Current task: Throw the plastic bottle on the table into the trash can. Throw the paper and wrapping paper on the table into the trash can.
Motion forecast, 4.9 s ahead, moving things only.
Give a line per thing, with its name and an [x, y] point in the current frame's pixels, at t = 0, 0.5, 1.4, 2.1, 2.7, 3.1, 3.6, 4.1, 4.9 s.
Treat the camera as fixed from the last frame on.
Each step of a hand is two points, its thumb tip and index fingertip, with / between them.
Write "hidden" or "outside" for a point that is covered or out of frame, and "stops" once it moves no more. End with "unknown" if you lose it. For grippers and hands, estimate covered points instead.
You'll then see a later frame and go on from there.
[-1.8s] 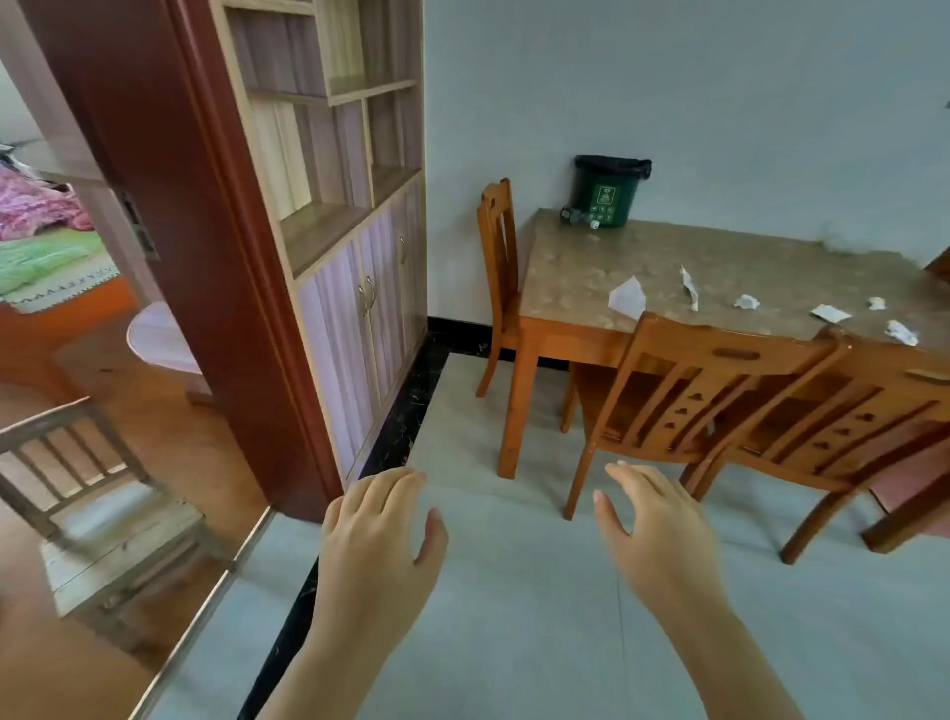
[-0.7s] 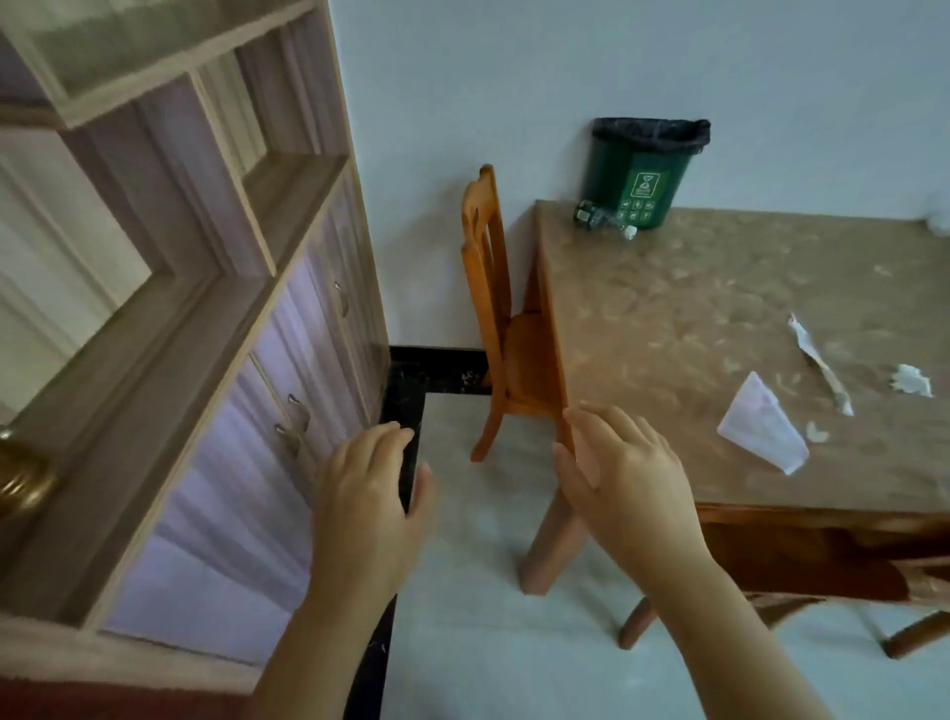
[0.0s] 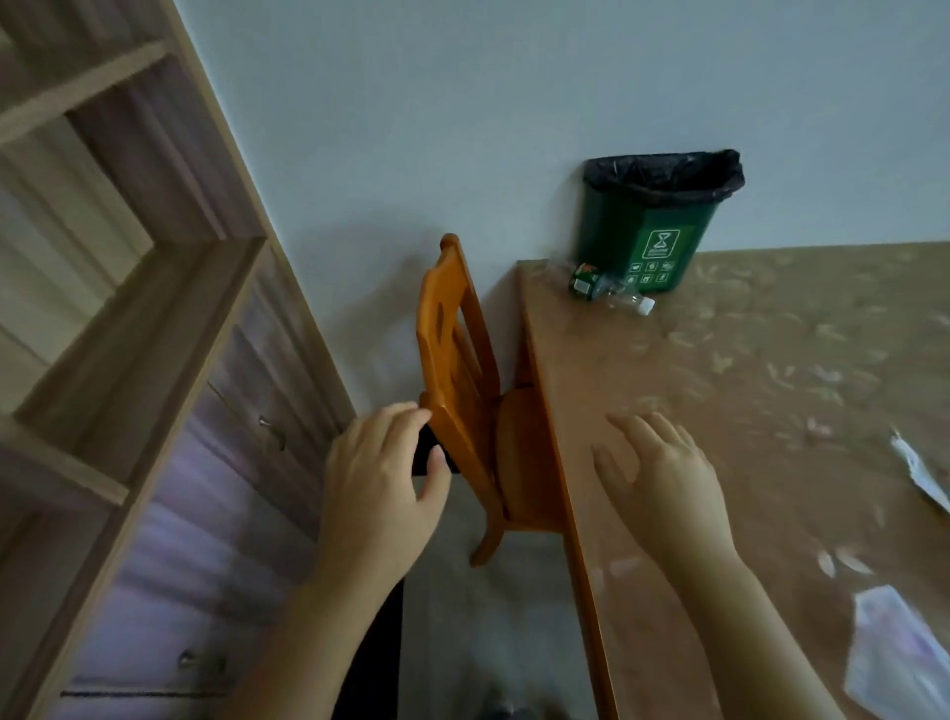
clear plastic bottle with green label: [600, 288] [600, 288] [597, 288] [589, 307] [651, 153] [661, 192] hidden hidden hidden
triangular translucent white paper: [898, 658] [898, 658] [898, 658] [898, 658] [898, 658] [898, 658] [898, 658] [898, 658] [907, 688]
left hand: [436, 444]/[427, 421] [500, 308]/[498, 304] [593, 289]/[599, 258] [584, 316]/[587, 283] [658, 154]/[643, 122] [673, 177]/[668, 154] [651, 243]/[651, 237] [631, 393]/[644, 383] [850, 614]/[843, 595]
right hand: [598, 451]/[610, 417] [631, 352]/[647, 336] [664, 324]/[678, 316] [671, 319]/[685, 303] [684, 226]/[698, 214] [698, 226]/[710, 212] [708, 297]/[727, 278] [700, 516]/[735, 502] outside

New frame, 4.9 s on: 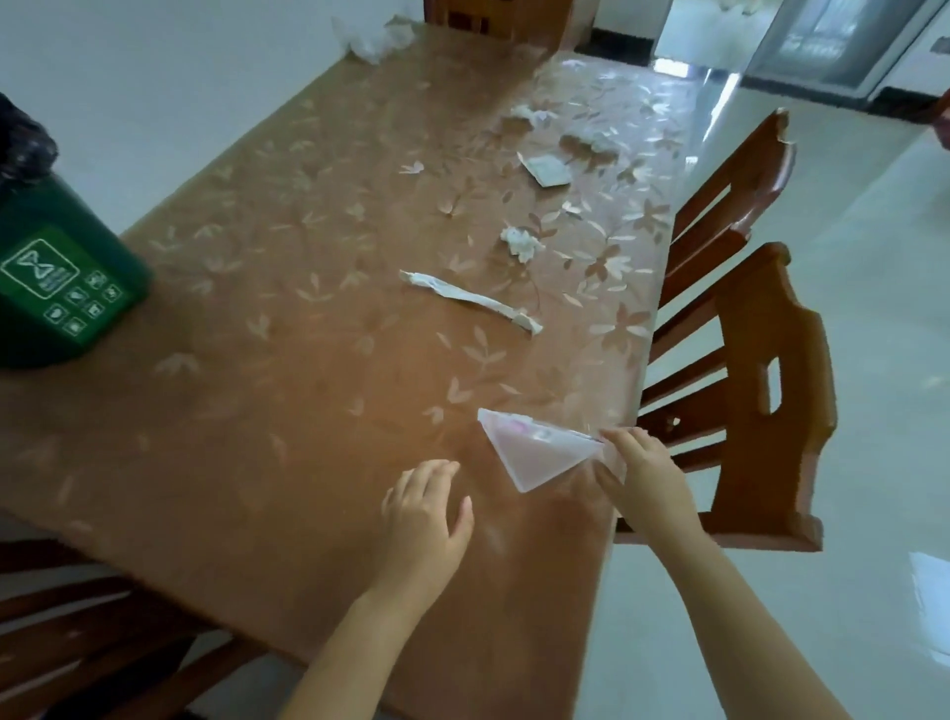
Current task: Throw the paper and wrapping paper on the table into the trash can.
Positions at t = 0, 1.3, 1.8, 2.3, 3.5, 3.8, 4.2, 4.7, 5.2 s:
triangular translucent white paper: [534, 447] [563, 316] [559, 292] [550, 300] [308, 647] [192, 649] [123, 458] [11, 302] outside
long white and yellow wrapper strip: [472, 298] [472, 298] [468, 295] [486, 291] outside outside outside outside outside
left hand: [464, 499]/[457, 472] [497, 348]/[480, 337] [537, 307]/[498, 311] [510, 343]/[514, 336] outside outside outside outside outside
right hand: [592, 475]/[600, 429] [621, 306]/[616, 308] [611, 273]/[608, 272] [607, 282]/[605, 280] outside outside [82, 537]/[52, 565] outside outside

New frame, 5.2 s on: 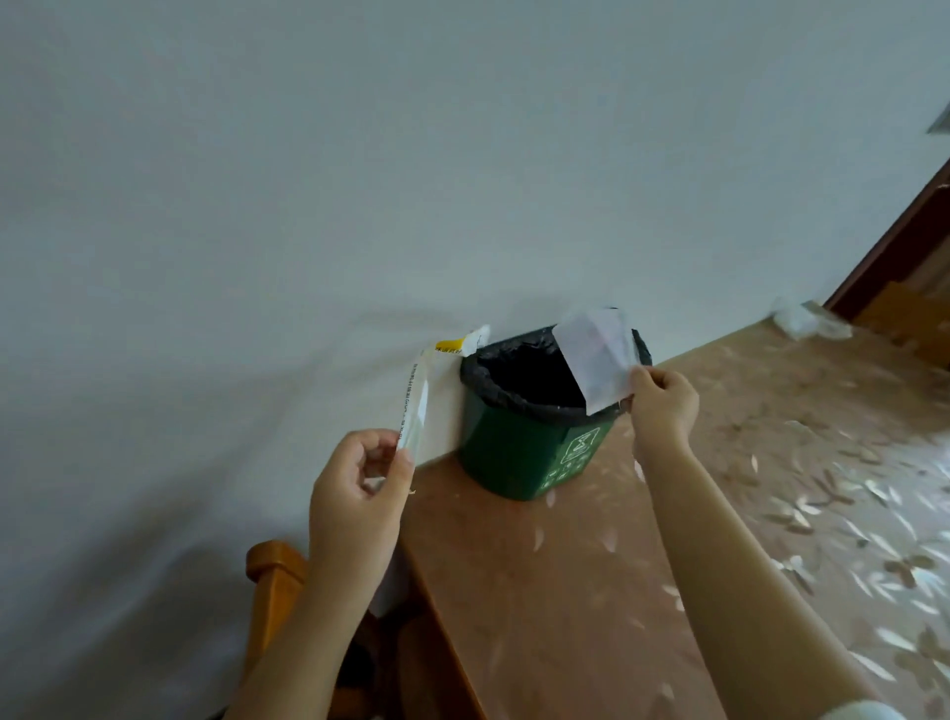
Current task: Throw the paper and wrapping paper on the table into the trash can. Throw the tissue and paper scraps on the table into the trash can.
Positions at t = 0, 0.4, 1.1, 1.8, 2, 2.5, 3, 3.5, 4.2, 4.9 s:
triangular translucent white paper: [598, 356] [572, 395] [572, 395] [572, 395] [572, 395] hidden hidden hidden hidden hidden
long white and yellow wrapper strip: [420, 386] [499, 357] [589, 387] [609, 387] [609, 387] hidden hidden hidden hidden hidden
left hand: [403, 449]/[407, 444] [477, 403]/[481, 395] [561, 368]/[557, 361] [553, 627]/[544, 598] outside/[529, 715] outside unknown
right hand: [637, 372]/[628, 373] [624, 374]/[625, 368] [685, 464]/[685, 455] [666, 637]/[669, 614] outside outside unknown

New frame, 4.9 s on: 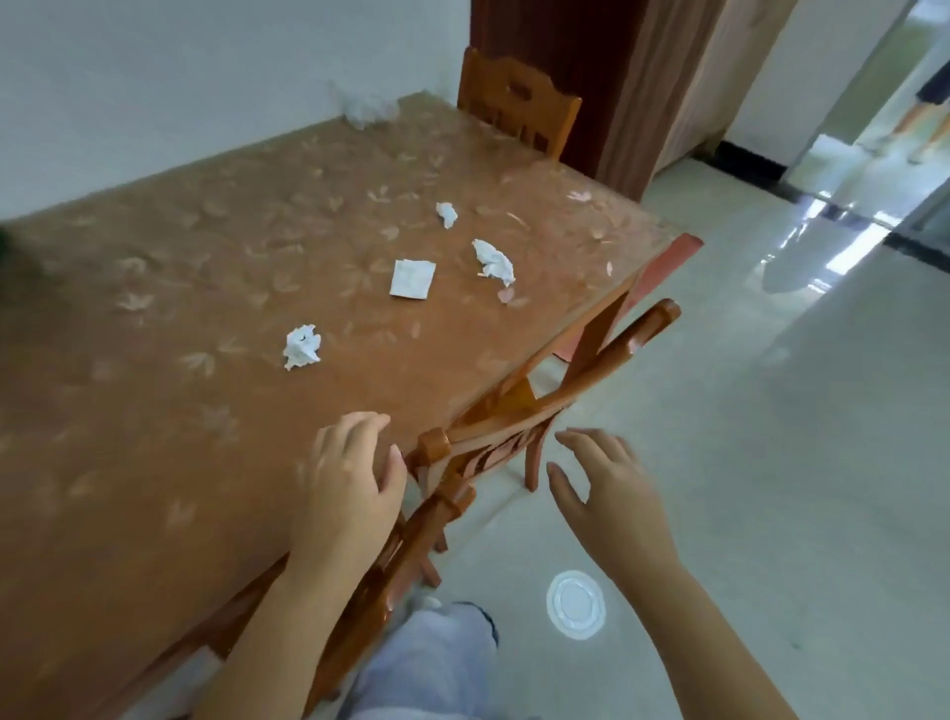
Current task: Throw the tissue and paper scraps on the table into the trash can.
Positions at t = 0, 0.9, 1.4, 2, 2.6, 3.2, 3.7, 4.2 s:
ragged crumpled white paper ball: [301, 346] [301, 346] [312, 343] [290, 366] outside hidden hidden hidden
folded square white tissue: [413, 279] [413, 279] [410, 283] [393, 324] [165, 509] outside outside outside
left hand: [389, 448]/[384, 425] [314, 348]/[294, 337] [319, 363]/[312, 348] [295, 371]/[285, 361] outside unknown
right hand: [551, 469]/[556, 443] [415, 289]/[414, 277] [412, 290]/[411, 271] [398, 314]/[394, 314] [159, 506]/[139, 505] outside unknown

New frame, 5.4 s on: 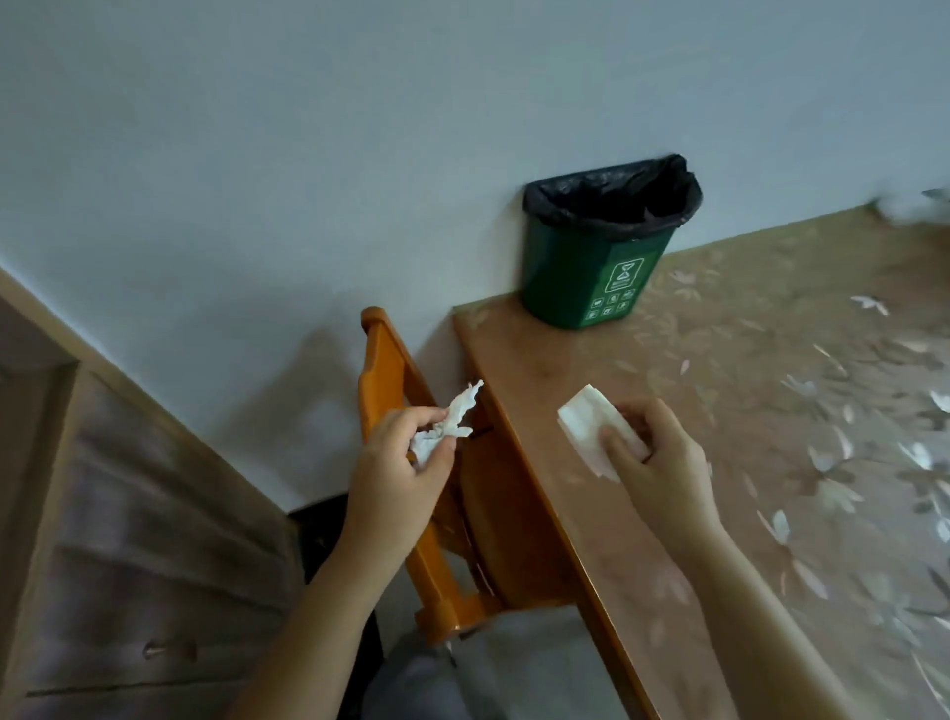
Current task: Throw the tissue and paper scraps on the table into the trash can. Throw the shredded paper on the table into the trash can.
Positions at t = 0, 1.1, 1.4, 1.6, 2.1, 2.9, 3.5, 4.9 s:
ragged crumpled white paper ball: [447, 425] [513, 237] [592, 181] [621, 170] [627, 204] hidden hidden hidden
folded square white tissue: [598, 429] [614, 232] [614, 232] [614, 232] [614, 232] hidden hidden hidden
left hand: [454, 434]/[451, 411] [511, 257]/[506, 239] [585, 193]/[583, 179] [614, 179]/[610, 168] [599, 291]/[593, 278] [602, 576]/[616, 547] outside outside
right hand: [608, 430]/[604, 413] [649, 191]/[661, 174] [678, 264]/[685, 249] [686, 273]/[691, 259] [671, 334]/[679, 313] [704, 674]/[730, 644] outside unknown

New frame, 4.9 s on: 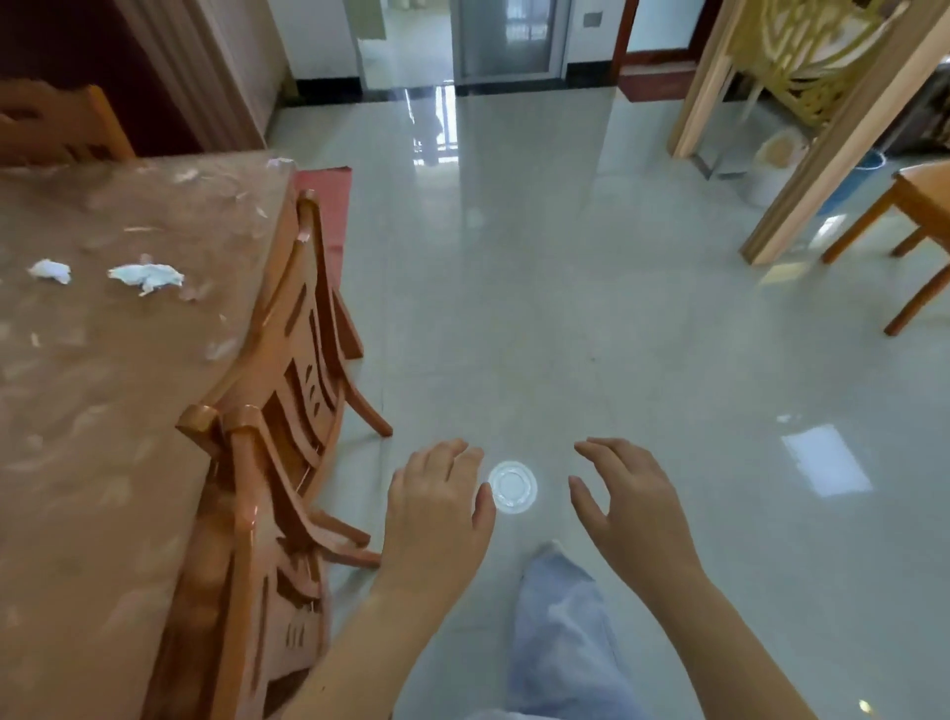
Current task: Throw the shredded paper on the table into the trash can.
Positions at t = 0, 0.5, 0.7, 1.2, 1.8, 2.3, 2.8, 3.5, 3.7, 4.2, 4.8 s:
large crumpled white paper scrap: [147, 276] [147, 276] [147, 276] [147, 276] [147, 276] [142, 275] [149, 296] [121, 289] [127, 273] [184, 216] [363, 180]
small crumpled white paper scrap: [50, 270] [50, 270] [50, 270] [50, 270] [50, 270] [50, 270] [60, 276] [104, 275] [123, 260] [162, 194] [272, 179]
left hand: [481, 483]/[476, 460] [463, 251]/[452, 254] [400, 197]/[390, 200] [236, 126]/[227, 134] [186, 147]/[169, 152] [162, 249]/[135, 255] [161, 283]/[141, 282] [107, 260]/[99, 276] [122, 245]/[116, 255] [201, 190]/[187, 187] [373, 128]/[377, 154]
right hand: [579, 483]/[580, 454] [529, 255]/[525, 236] [470, 212]/[463, 195] [321, 142]/[310, 134] [220, 106]/[209, 105] [133, 184]/[114, 191] [55, 251]/[33, 257] [88, 259]/[89, 259] [109, 245]/[111, 236] [154, 167]/[154, 167] [275, 144]/[271, 141]

